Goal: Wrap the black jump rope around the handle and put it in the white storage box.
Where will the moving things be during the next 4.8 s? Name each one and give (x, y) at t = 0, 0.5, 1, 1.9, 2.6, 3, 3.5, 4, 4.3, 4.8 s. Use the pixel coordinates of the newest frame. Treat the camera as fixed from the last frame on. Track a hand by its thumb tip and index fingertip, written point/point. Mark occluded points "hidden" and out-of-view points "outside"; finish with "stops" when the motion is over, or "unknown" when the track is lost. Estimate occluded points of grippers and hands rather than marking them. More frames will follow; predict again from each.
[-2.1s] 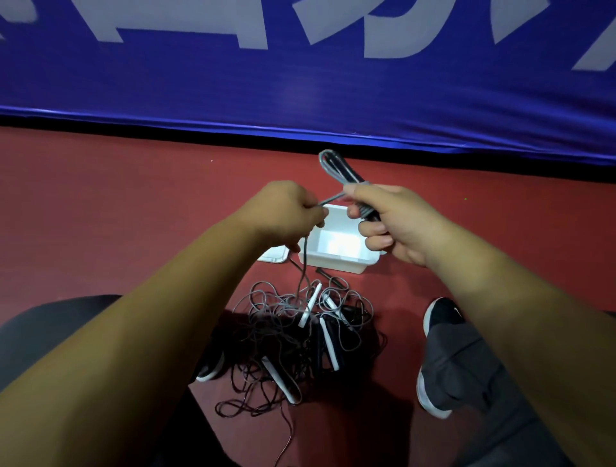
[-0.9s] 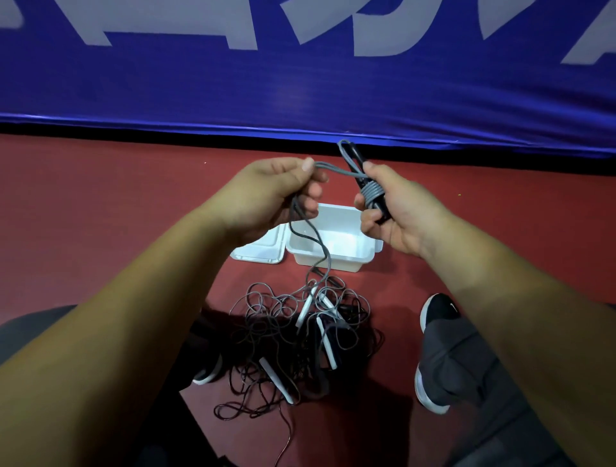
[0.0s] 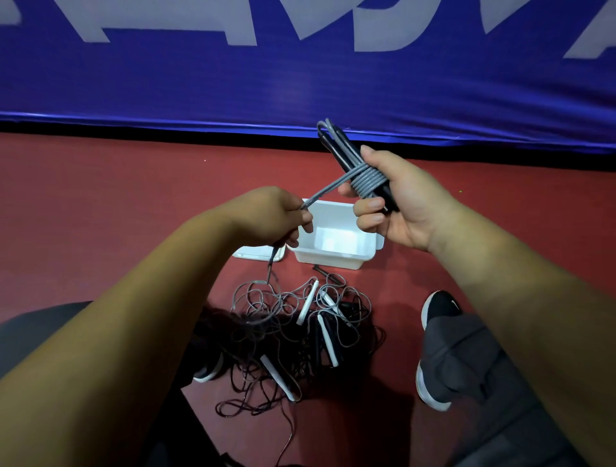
black-handled jump rope with gray cord: (360, 171) (355, 177) (329, 267) (348, 195) (368, 179) (374, 177) (384, 169) (374, 172) (370, 177) (375, 167)
left hand: (305, 215)/(305, 231) (299, 222)/(298, 229) (309, 215)/(321, 213) (310, 212)/(309, 228) (300, 201)/(305, 208) (318, 200)/(317, 194) (308, 202)/(321, 209) (300, 182)/(308, 196) (301, 218)/(308, 218) (291, 186)/(298, 191)
right hand: (359, 153)/(348, 176) (350, 173)/(352, 180) (330, 272)/(333, 274) (339, 182)/(343, 199) (361, 158)/(360, 179) (368, 161)/(366, 176) (378, 157)/(372, 166) (367, 159)/(363, 167) (361, 162)/(359, 175) (368, 153)/(364, 166)

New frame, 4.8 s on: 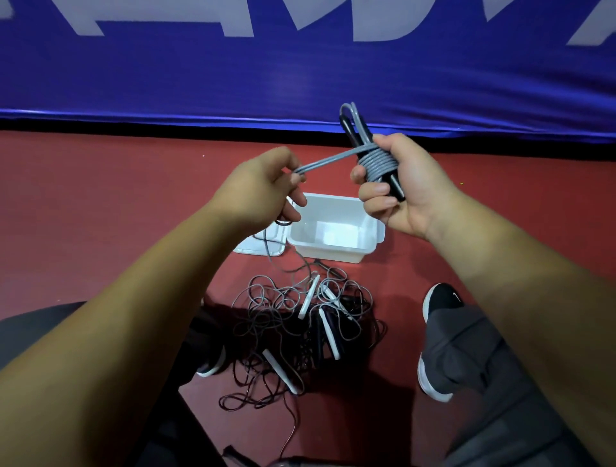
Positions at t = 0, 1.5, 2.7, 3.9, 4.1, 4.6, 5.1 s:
black-handled jump rope with gray cord: (375, 158) (353, 211) (366, 186) (377, 171) (366, 184) (388, 164) (366, 182)
left hand: (291, 179)/(298, 183) (300, 223)/(314, 218) (299, 201)/(298, 212) (297, 157)/(301, 180) (286, 144)/(295, 167) (300, 173)/(303, 195) (293, 195)/(300, 205)
right hand: (369, 144)/(364, 157) (346, 207)/(348, 219) (355, 160)/(352, 186) (371, 142)/(357, 166) (367, 153)/(346, 181) (378, 138)/(373, 163) (353, 167)/(352, 190)

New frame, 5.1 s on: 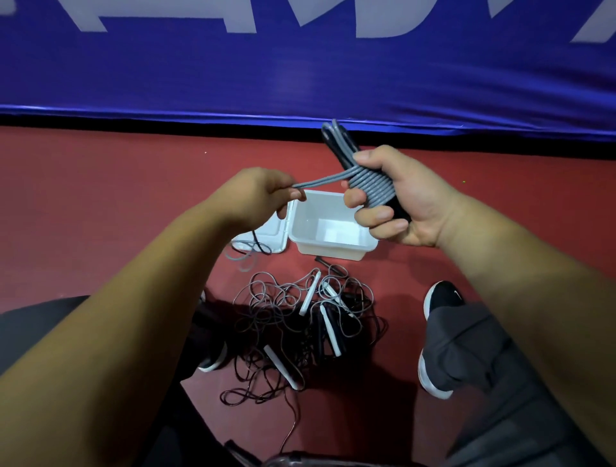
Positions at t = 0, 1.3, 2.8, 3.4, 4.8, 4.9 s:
black-handled jump rope with gray cord: (368, 178) (354, 221) (375, 186) (381, 186) (356, 190) (353, 199)
left hand: (295, 191)/(301, 201) (293, 223)/(292, 237) (312, 189)/(309, 209) (310, 199)/(309, 196) (294, 213)/(290, 221) (294, 210)/(291, 217)
right hand: (354, 162)/(354, 185) (339, 215)/(349, 217) (365, 158)/(359, 183) (373, 161)/(367, 181) (342, 169)/(341, 191) (339, 180)/(333, 206)

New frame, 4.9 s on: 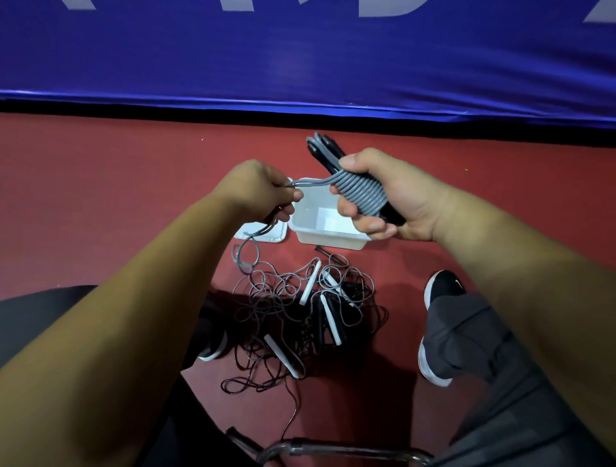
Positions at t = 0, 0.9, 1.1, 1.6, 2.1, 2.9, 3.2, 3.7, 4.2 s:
black-handled jump rope with gray cord: (357, 186) (354, 229) (356, 197) (357, 201) (377, 173) (375, 173) (376, 172) (346, 236) (355, 229)
left hand: (296, 197)/(292, 205) (312, 202)/(320, 213) (307, 226)/(316, 226) (302, 208)/(303, 217) (311, 153)/(325, 173) (307, 162)/(317, 179) (308, 176)/(317, 187) (302, 201)/(319, 196) (315, 182)/(328, 177)
right hand: (344, 165)/(337, 192) (343, 226)/(351, 238) (352, 199)/(359, 206) (342, 192)/(343, 196) (364, 149)/(360, 168) (362, 144)/(348, 175) (360, 140)/(352, 174) (319, 220)/(322, 254) (330, 209)/(335, 221)

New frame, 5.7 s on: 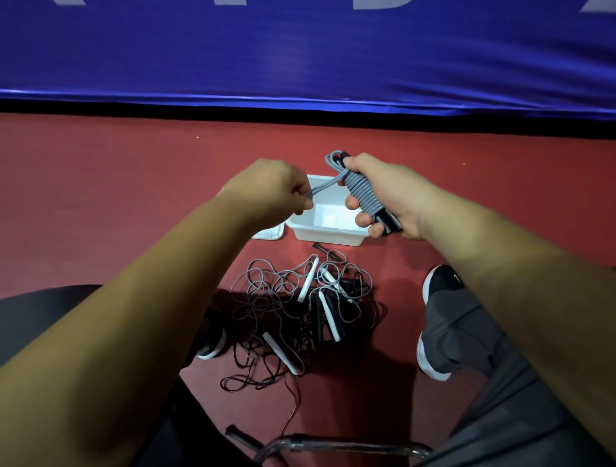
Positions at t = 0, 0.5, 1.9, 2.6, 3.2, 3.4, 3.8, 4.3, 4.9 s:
black-handled jump rope with gray cord: (364, 193) (367, 187) (369, 184) (382, 179) (363, 189) (358, 219) (357, 273) (364, 224) (359, 194)
left hand: (307, 200)/(302, 205) (310, 176)/(301, 199) (297, 194)/(292, 195) (292, 209)/(310, 199) (282, 211)/(273, 217) (291, 213)/(294, 215) (316, 196)/(318, 195) (290, 200)/(305, 198) (288, 193)/(295, 187)
right hand: (344, 162)/(340, 186) (349, 152)/(341, 180) (356, 151)/(346, 181) (371, 146)/(361, 175) (338, 163)/(335, 195) (323, 201)/(329, 237) (318, 268)/(343, 307) (339, 201)/(344, 213) (342, 161)/(333, 176)

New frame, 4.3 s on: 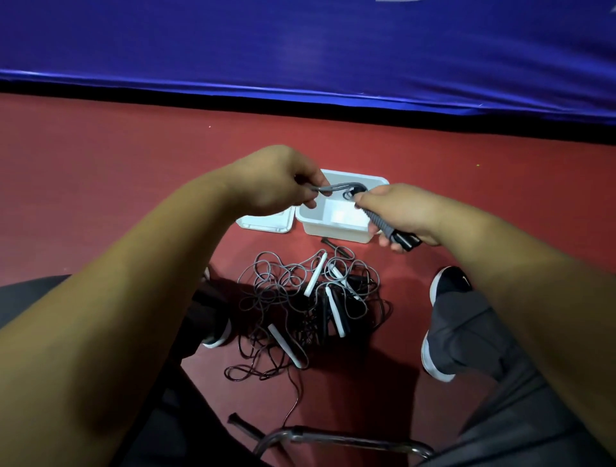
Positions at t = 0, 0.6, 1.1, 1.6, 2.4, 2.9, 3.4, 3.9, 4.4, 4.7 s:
black-handled jump rope with gray cord: (380, 221) (377, 190) (382, 190) (381, 191) (377, 193) (396, 179) (384, 193) (363, 265) (378, 252) (384, 230)
left hand: (307, 193)/(322, 192) (305, 186)/(312, 180) (319, 185)/(329, 195) (312, 158)/(318, 180) (311, 188)/(301, 205) (309, 180)/(329, 185) (306, 197)/(296, 208) (309, 193)/(322, 199) (327, 187)/(338, 185) (321, 197)/(324, 206)
right hand: (355, 196)/(359, 208) (361, 155)/(351, 171) (362, 151)/(357, 176) (363, 158)/(353, 185) (352, 153)/(350, 187) (382, 137)/(371, 171) (357, 152)/(353, 191) (314, 249)/(327, 286) (339, 232)/(345, 239) (351, 205)/(357, 217)

